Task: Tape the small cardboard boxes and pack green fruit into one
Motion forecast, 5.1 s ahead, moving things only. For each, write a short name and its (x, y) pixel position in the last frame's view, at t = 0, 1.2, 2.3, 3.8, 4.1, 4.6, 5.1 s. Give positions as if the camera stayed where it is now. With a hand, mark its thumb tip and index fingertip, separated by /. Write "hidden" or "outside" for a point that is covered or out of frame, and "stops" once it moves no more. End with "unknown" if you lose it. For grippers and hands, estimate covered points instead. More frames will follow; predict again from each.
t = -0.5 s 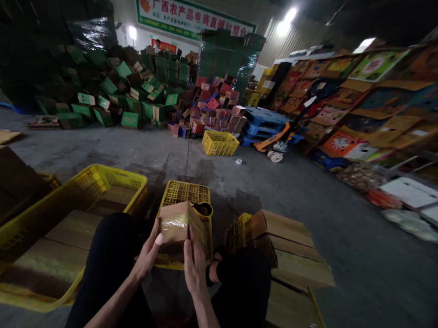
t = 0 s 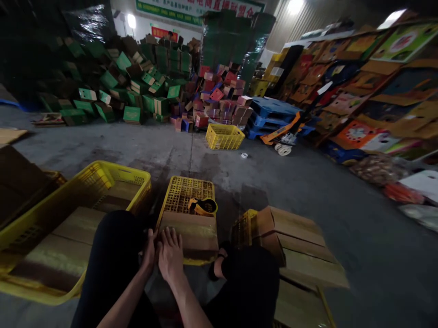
left hand: (152, 227)/(161, 225) (207, 243)/(212, 231) (169, 228)/(166, 215) (167, 237)/(168, 222) (168, 244)/(172, 232) (167, 254)/(172, 238) (168, 243)/(170, 231)
right hand: (161, 241)/(161, 229) (213, 246)/(211, 238) (203, 241)/(211, 233) (191, 252)/(197, 237) (191, 252)/(198, 238) unknown

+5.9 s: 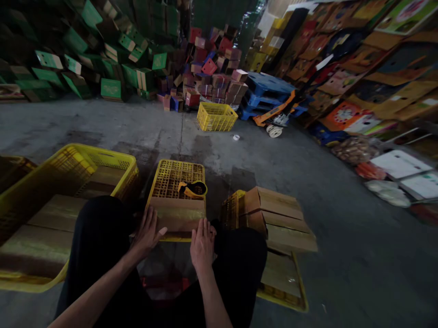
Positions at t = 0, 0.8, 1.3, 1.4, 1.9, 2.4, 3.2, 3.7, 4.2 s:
small taped brown cardboard box: (177, 217) (173, 219) (174, 218) (175, 217) (180, 216) (178, 215) (178, 216) (178, 217) (188, 216)
left hand: (163, 228)/(157, 209) (195, 242)/(200, 218) (195, 244)/(200, 218) (197, 241)/(199, 217) (169, 224)/(162, 206) (155, 214)/(152, 204) (142, 209)/(153, 204) (150, 211)/(151, 204) (161, 214)/(162, 205)
right hand: (196, 230)/(201, 219) (206, 210)/(203, 209) (206, 214)/(204, 213) (206, 216)/(204, 214) (206, 215)/(204, 214) (199, 224)/(196, 211) (154, 220)/(153, 206) (203, 217)/(206, 212) (209, 217)/(214, 203)

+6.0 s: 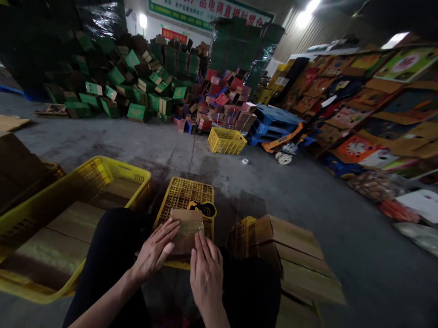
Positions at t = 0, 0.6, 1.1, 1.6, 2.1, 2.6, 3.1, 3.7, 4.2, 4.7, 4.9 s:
left hand: (172, 244)/(180, 226) (189, 253)/(196, 234) (191, 253)/(195, 232) (195, 240)/(203, 227) (199, 243)/(206, 229) (174, 255)/(180, 234) (175, 256)/(174, 231) (171, 257)/(172, 237) (171, 256)/(172, 238) (169, 255)/(173, 238) (167, 256)/(172, 238)
right hand: (193, 251)/(194, 232) (197, 246)/(198, 229) (203, 228)/(201, 218) (204, 245)/(203, 232) (203, 248)/(203, 233) (203, 247)/(203, 234) (193, 253)/(195, 237) (181, 250)/(179, 235) (182, 244)/(176, 233) (165, 232)/(164, 218) (164, 238)/(168, 219)

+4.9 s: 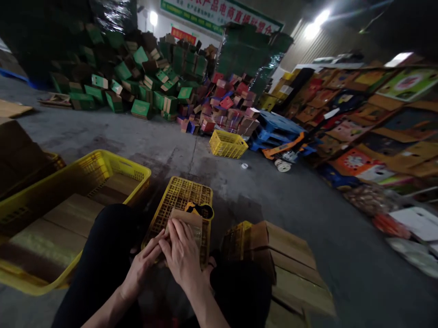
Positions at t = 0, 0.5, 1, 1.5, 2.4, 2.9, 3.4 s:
left hand: (165, 256)/(171, 238) (168, 257)/(171, 239) (188, 256)/(202, 235) (190, 262)/(198, 245) (191, 258)/(193, 226) unknown
right hand: (163, 238)/(168, 219) (199, 244)/(198, 228) (196, 258)/(202, 234) (194, 264)/(198, 249) (199, 240)/(199, 225) unknown

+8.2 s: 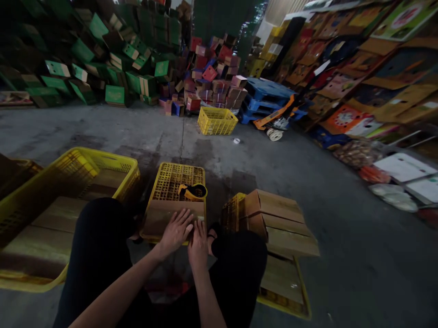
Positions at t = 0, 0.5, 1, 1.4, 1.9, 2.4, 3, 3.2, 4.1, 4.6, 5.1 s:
left hand: (190, 227)/(194, 216) (186, 231)/(189, 218) (167, 227)/(164, 213) (164, 227)/(168, 214) (160, 221)/(156, 207) (152, 213)/(155, 206) (158, 217)/(155, 206) (164, 221)/(159, 207) (172, 230)/(175, 216) (164, 227)/(156, 214) (192, 230)/(197, 219)
right hand: (195, 235)/(194, 221) (194, 233)/(194, 221) (191, 222)/(194, 213) (173, 222)/(175, 212) (188, 224)/(192, 213) (164, 223)/(168, 210) (167, 222)/(170, 208) (187, 221)/(193, 210) (196, 221)/(202, 212) (188, 231)/(197, 220) (196, 230)/(199, 218)

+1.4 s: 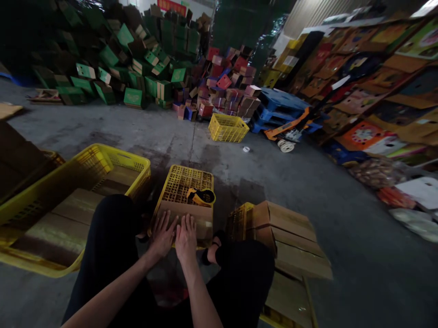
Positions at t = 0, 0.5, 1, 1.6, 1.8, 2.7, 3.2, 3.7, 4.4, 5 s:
left hand: (172, 229)/(177, 217) (169, 223)/(166, 209) (163, 214)/(166, 208) (168, 219)/(165, 208) (172, 224)/(169, 210) (180, 234)/(183, 220) (172, 230)/(165, 215) (200, 236)/(205, 226) (170, 233)/(171, 220) (182, 235)/(182, 222)
right hand: (181, 226)/(184, 216) (196, 230)/(201, 219) (173, 226)/(178, 213) (176, 225)/(180, 211) (195, 226)/(202, 215) (205, 227)/(210, 219) (196, 237)/(205, 226) (203, 236)/(206, 225) stops

